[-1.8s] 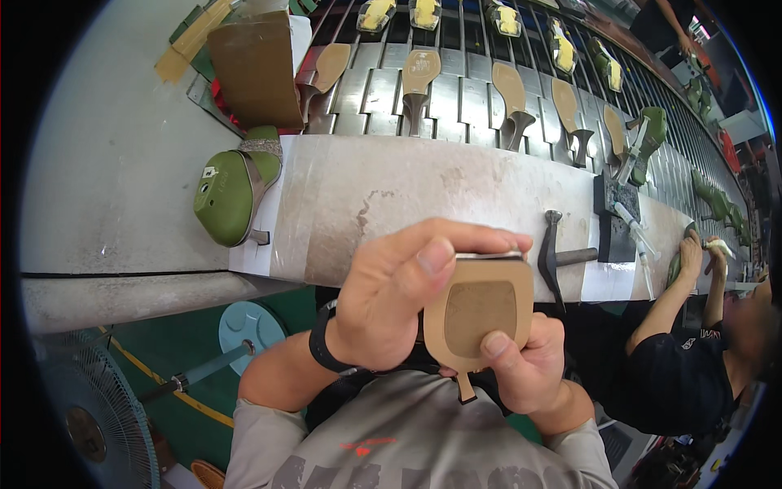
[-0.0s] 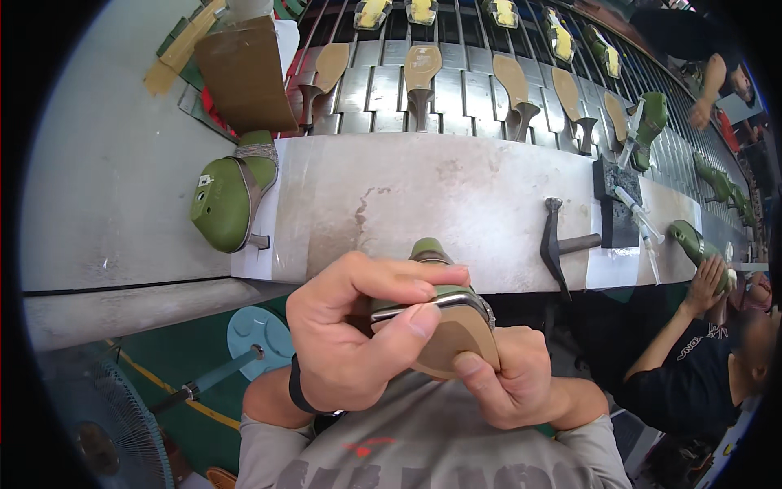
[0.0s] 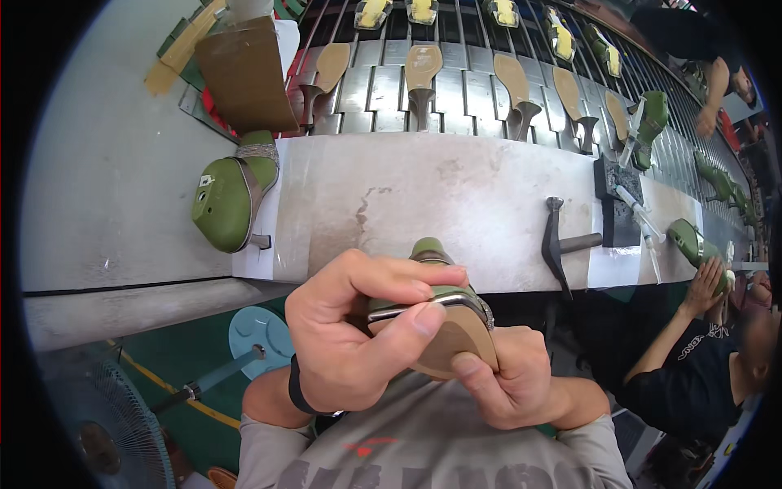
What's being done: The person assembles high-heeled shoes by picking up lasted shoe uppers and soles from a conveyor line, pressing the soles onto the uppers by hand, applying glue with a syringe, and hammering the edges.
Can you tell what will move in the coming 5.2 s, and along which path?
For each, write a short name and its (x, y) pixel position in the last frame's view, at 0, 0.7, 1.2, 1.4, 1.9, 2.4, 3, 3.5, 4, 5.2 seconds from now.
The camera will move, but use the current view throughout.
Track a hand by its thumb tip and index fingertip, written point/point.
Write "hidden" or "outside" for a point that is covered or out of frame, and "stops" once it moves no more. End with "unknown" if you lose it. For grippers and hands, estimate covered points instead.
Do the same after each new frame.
green high-heeled shoe on last with tan sole: (442, 315) (380, 290) (345, 258) (346, 255) (468, 271) (404, 263) (380, 256) (377, 256) (404, 225) (413, 219)
left hand: (425, 309)/(414, 293) (379, 265)/(347, 234) (302, 187)/(291, 182) (303, 184)/(292, 179) (424, 180)/(446, 151) (333, 169)/(387, 187) (324, 181)/(400, 205) (325, 185)/(398, 206) (395, 116)/(418, 144) (420, 132)/(419, 148)
right hand: (447, 358)/(456, 365) (387, 346)/(411, 348) (378, 298)/(399, 307) (380, 291)/(401, 300) (446, 264)/(473, 156) (472, 305)/(482, 275) (407, 278)/(394, 244) (399, 282)/(389, 242) (406, 173)/(413, 158) (399, 186)/(424, 183)

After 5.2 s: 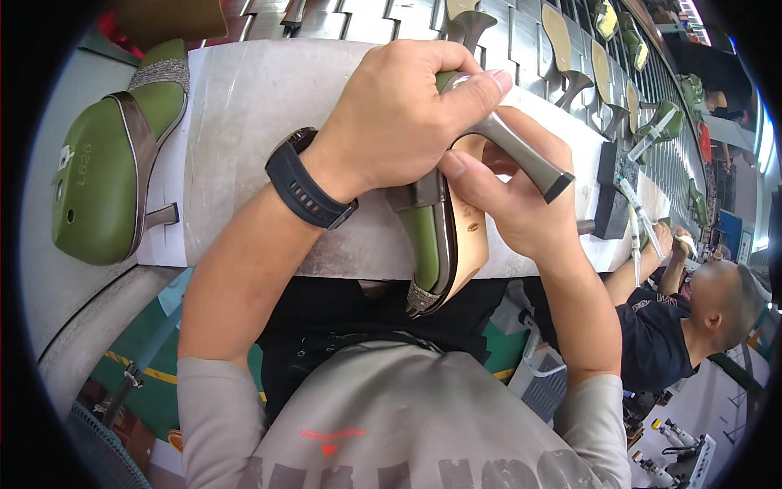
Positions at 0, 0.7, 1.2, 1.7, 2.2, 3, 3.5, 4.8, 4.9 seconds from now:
green high-heeled shoe on last with tan sole: (450, 205) (447, 210) (449, 202) (436, 175) (439, 211) (431, 209) (425, 209) stops
left hand: (494, 80)/(467, 95) (506, 87)/(477, 92) (497, 80)/(469, 91) (423, 89)/(395, 70) (396, 258)/(414, 192) (414, 269)/(422, 196) (410, 266)/(435, 199) (426, 270)/(441, 205) (431, 277)/(442, 202)
right hand: (442, 156)/(466, 150) (449, 179)/(486, 192) (455, 215)/(462, 143) (436, 192)/(455, 141) (481, 219)/(501, 141) (440, 238)/(469, 139) (440, 240)/(467, 147) (447, 241)/(432, 159) (449, 237)/(443, 156)

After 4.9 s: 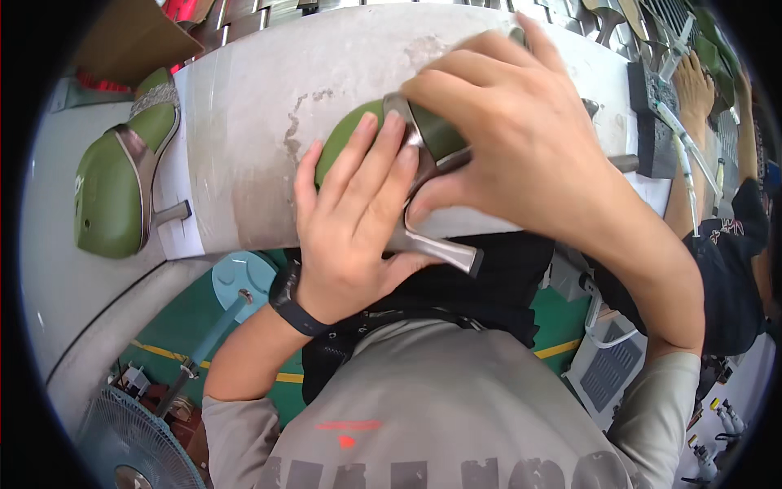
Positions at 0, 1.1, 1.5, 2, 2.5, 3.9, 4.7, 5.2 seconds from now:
green high-heeled shoe on last with tan sole: (401, 159) (457, 135) (491, 137) (506, 131) (501, 138) (472, 151) (466, 159) (458, 139)
cobbler's hammer: (618, 164) (618, 164) (607, 177) (658, 172) (657, 58) (504, 278) (507, 286) (578, 272)
left hand: (434, 237)/(417, 143) (446, 173)/(426, 78) (500, 169)/(515, 43) (494, 174)/(547, 55) (488, 184)/(529, 54) (480, 159)/(470, 104) (473, 134)/(465, 102) (517, 146)/(469, 80)
right hand: (449, 188)/(410, 93) (589, 148)/(597, 102) (596, 175)/(576, 136) (598, 160)/(589, 126) (592, 63)/(578, 53) (459, 272)/(467, 228) (463, 257)/(481, 223) (492, 233)/(501, 196)

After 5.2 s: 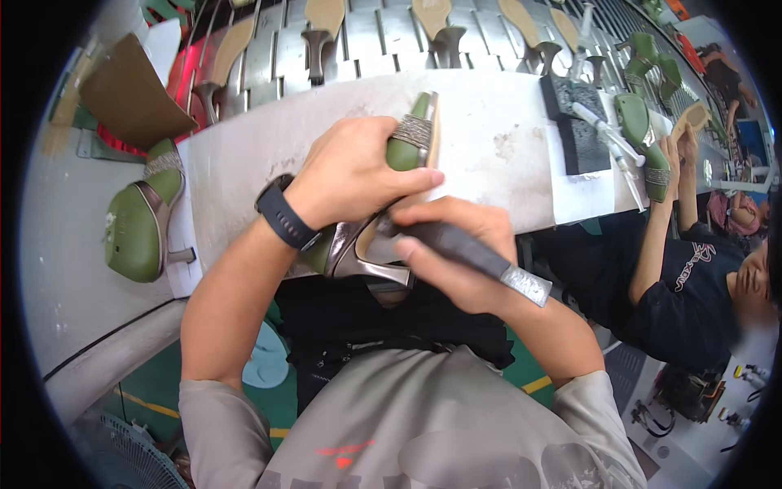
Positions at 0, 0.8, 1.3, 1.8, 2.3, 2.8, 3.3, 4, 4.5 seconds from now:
green high-heeled shoe on last with tan sole: (385, 183) (433, 209) (375, 223) (356, 193) (348, 195) (357, 194) stops
cobbler's hammer: (464, 251) (647, 319) (542, 340) (510, 258) (491, 267) (480, 350) (492, 221) (491, 235) (458, 135)
left hand: (428, 179)/(390, 138) (513, 244)/(538, 149) (442, 298)/(430, 254) (414, 255)/(385, 217) (390, 251)/(388, 227) (418, 257)/(389, 222) (403, 248)/(391, 221) (403, 258)/(403, 234) (412, 267)/(409, 244)
right hand: (410, 245)/(412, 216) (580, 366)/(602, 274) (485, 346)/(481, 309) (470, 263)/(464, 232) (447, 272)/(441, 244) (436, 342)/(433, 316) (453, 230)/(450, 201) (463, 246)/(460, 220) (430, 166)/(426, 163)

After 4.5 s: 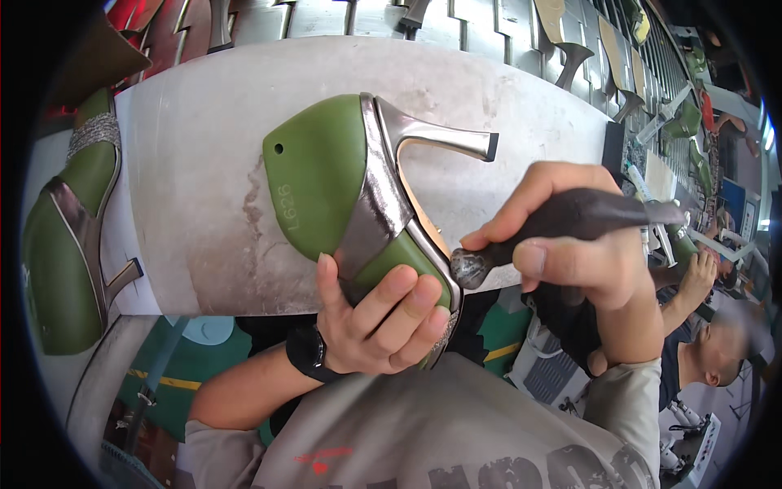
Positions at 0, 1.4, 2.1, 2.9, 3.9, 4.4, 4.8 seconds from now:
green high-heeled shoe on last with tan sole: (373, 208) (370, 208) (370, 223) (369, 233) (368, 229) (364, 243) (270, 205)
cobbler's hammer: (568, 222) (542, 206) (517, 185) (505, 165) (495, 154) (562, 167) (562, 167)
left hand: (429, 315)/(441, 304) (396, 306)/(424, 287) (346, 136)/(364, 92) (340, 132)/(348, 93) (337, 116)/(350, 88) (303, 157)/(304, 102) (272, 200)/(262, 136)
right hand: (523, 253)/(504, 230) (584, 194)/(539, 162) (575, 113)/(524, 127) (536, 88)/(500, 129) (520, 111)/(470, 132) (390, 331)/(422, 228) (378, 298)/(395, 227)

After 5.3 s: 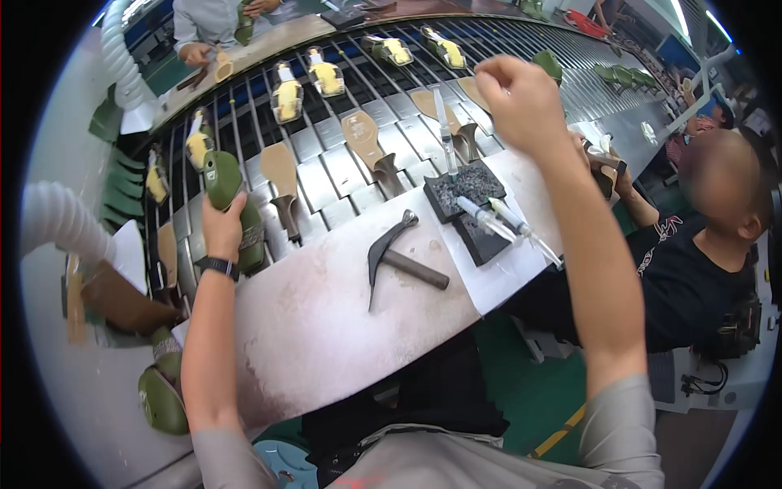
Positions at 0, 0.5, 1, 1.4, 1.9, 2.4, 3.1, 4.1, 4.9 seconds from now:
lasted green shoe upper with yellow glued bottom: (445, 49) (445, 49) (442, 34) (428, 3) (295, 379) (235, 354) (248, 321) (246, 334) (253, 381)
tan shoe sole with brown tread patch: (474, 90) (505, 83) (448, 32) outside (314, 339) (340, 295) (304, 292) (388, 352) (291, 315)
left hand: (235, 193)/(219, 186) (318, 310)/(294, 277) (321, 318)/(296, 284) (319, 300)/(290, 263) (290, 375)/(266, 362) (188, 351)/(205, 322) (206, 298)/(236, 271) (214, 345)/(234, 293) (233, 375)/(236, 316)
right hand: (477, 82)/(477, 78) (509, 92)/(516, 87) (453, 49)/(462, 37) (444, 17)/(462, 5) (304, 345)/(303, 333) (321, 285)/(318, 280) (324, 314)/(339, 334) (398, 374)/(389, 367) (284, 359)/(273, 319)

